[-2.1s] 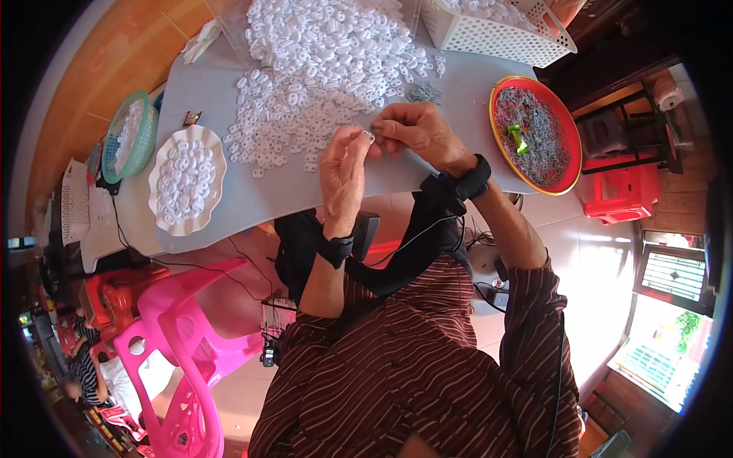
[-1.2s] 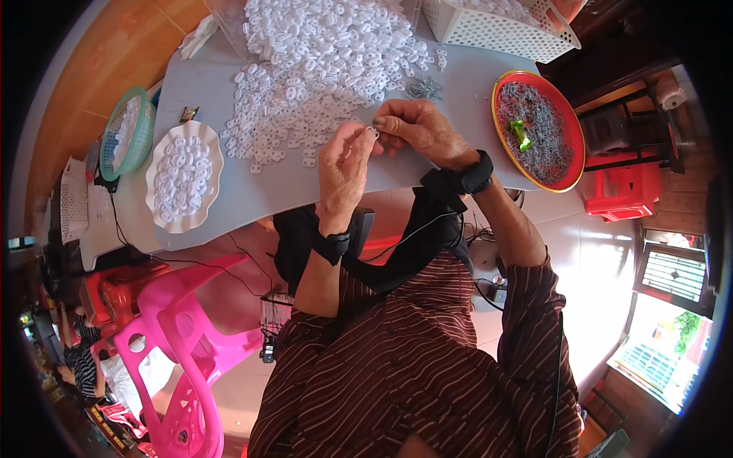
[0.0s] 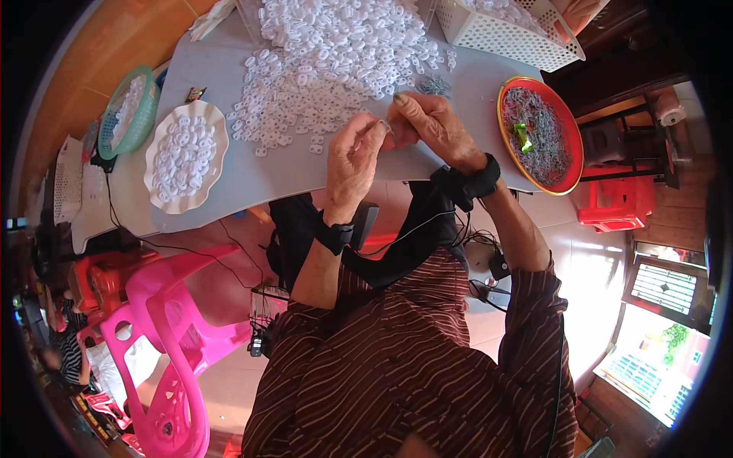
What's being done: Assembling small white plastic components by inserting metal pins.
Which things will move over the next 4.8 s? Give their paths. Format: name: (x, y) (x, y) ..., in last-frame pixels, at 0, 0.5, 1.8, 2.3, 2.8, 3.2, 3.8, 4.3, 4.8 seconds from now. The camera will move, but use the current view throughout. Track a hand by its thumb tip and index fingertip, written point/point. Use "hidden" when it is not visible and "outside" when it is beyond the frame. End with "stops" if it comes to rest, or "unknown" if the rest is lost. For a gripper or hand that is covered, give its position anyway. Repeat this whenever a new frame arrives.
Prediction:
small flat white plastic plate: (385, 126) (380, 121) (350, 68) (343, 69) (363, 85) (381, 102) (371, 112) (363, 123) (363, 127)
thin metal pin: (386, 124) (381, 119) (349, 67) (341, 68) (350, 80) (357, 91) (370, 110) (361, 120) (362, 124)
left hand: (381, 125)/(383, 129) (382, 123)/(384, 127) (343, 121)/(339, 113) (344, 117)/(343, 111) (351, 106)/(358, 102) (361, 118)/(368, 102) (351, 117)/(347, 107) (344, 112)/(344, 101) (346, 116)/(345, 108)
right hand: (391, 106)/(390, 126) (386, 112)/(387, 123) (362, 66)/(354, 71) (353, 64)/(347, 69) (361, 95)/(357, 102) (388, 101)/(376, 103) (381, 108)/(368, 110) (366, 123)/(355, 110) (369, 126)/(360, 103)

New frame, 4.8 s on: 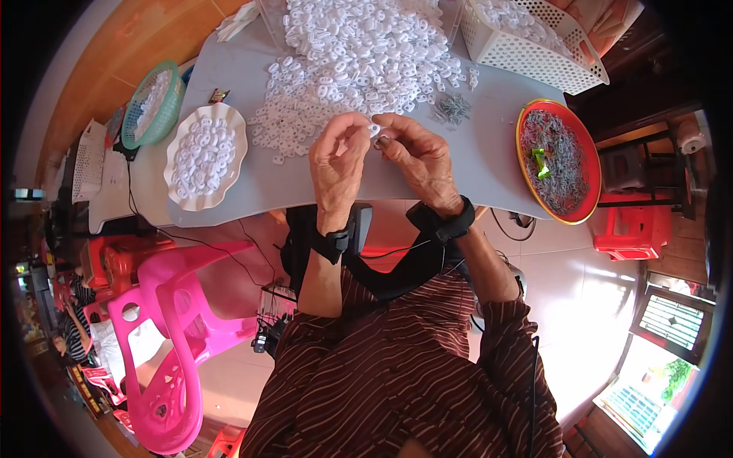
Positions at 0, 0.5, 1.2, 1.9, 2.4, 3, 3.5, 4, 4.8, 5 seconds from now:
small flat white plastic plate: (379, 143) (385, 133) (381, 136) (377, 141) (374, 147) (378, 149) hidden hidden (367, 112) (368, 116)
oval white plastic cap: (373, 129) (380, 128) (379, 128) (375, 137) (373, 145) (377, 149) hidden hidden hidden hidden
left hand: (364, 131)/(363, 122) (376, 129)/(375, 132) (371, 127)/(370, 134) (364, 134)/(363, 140) (363, 137)/(360, 145) (363, 139)/(362, 148) (372, 130)/(376, 132) (365, 127)/(370, 124) stops
right hand: (385, 143)/(378, 119) (388, 139)/(382, 121) (390, 139)/(385, 122) (379, 150)/(376, 126) (369, 162)/(373, 136) (371, 158)/(378, 146) (489, 33)/(487, 28) (388, 72)/(386, 66) (380, 106)/(372, 107) (382, 115)/(373, 114)

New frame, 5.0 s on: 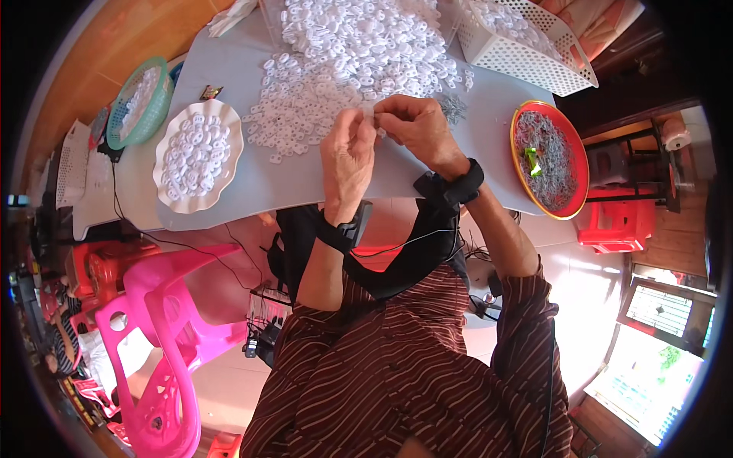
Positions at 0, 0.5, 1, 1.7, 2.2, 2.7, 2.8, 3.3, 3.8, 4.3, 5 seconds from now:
small flat white plastic plate: (369, 116) (359, 118) (370, 123) (386, 131) (392, 137) (395, 136) stops
left hand: (369, 118)/(366, 121) (360, 121)/(357, 115) (360, 123)/(361, 121) (383, 131)/(389, 127) (387, 133)/(390, 134) (391, 136)/(394, 137) stops
right hand: (383, 115)/(373, 114) (395, 129)/(390, 119) (395, 117)/(389, 117) (399, 134)/(394, 122) (422, 112)/(422, 113) (451, 89)/(451, 88) (450, 89)/(450, 87) (426, 106)/(429, 105) (438, 105)/(437, 103) (440, 111)/(438, 110) (413, 127)/(403, 121)

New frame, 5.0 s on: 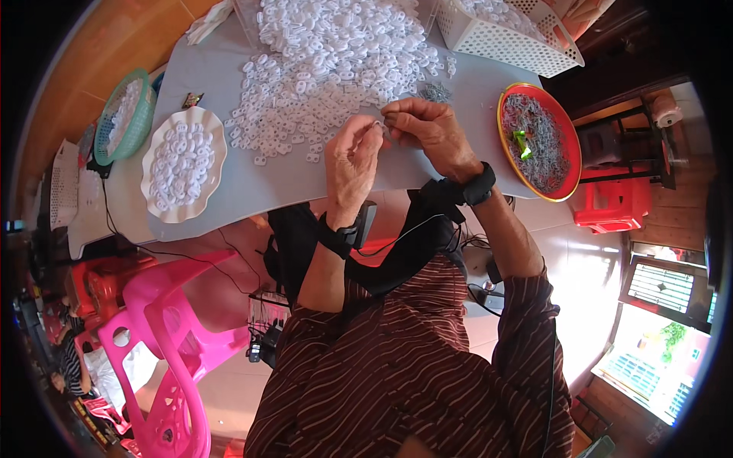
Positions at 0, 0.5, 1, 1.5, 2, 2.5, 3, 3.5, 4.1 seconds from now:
left hand: (376, 128)/(376, 125) (375, 126)/(377, 125) (377, 126)/(379, 128) (383, 130)/(379, 126) (380, 134)/(383, 135) (373, 136)/(373, 135) (375, 134)/(377, 132) (348, 130)/(343, 120) (358, 122)/(360, 111)
right hand: (395, 118)/(384, 112) (394, 118)/(387, 106) (393, 119)/(385, 114) (393, 120)/(385, 123) (392, 123)/(386, 128) (384, 125)/(380, 131) (383, 129)/(378, 129) (390, 109)/(380, 110) (395, 113)/(384, 117)

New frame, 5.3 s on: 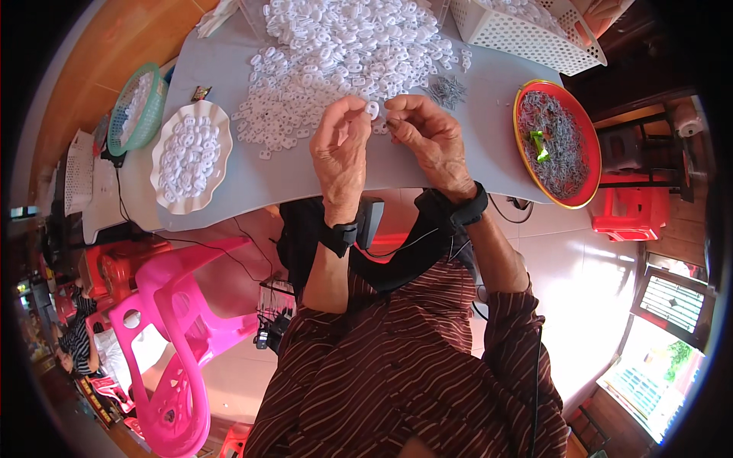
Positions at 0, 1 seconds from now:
oval white plastic cap: (372, 109) (391, 115)
left hand: (366, 116)/(360, 105) (375, 130)/(376, 116)

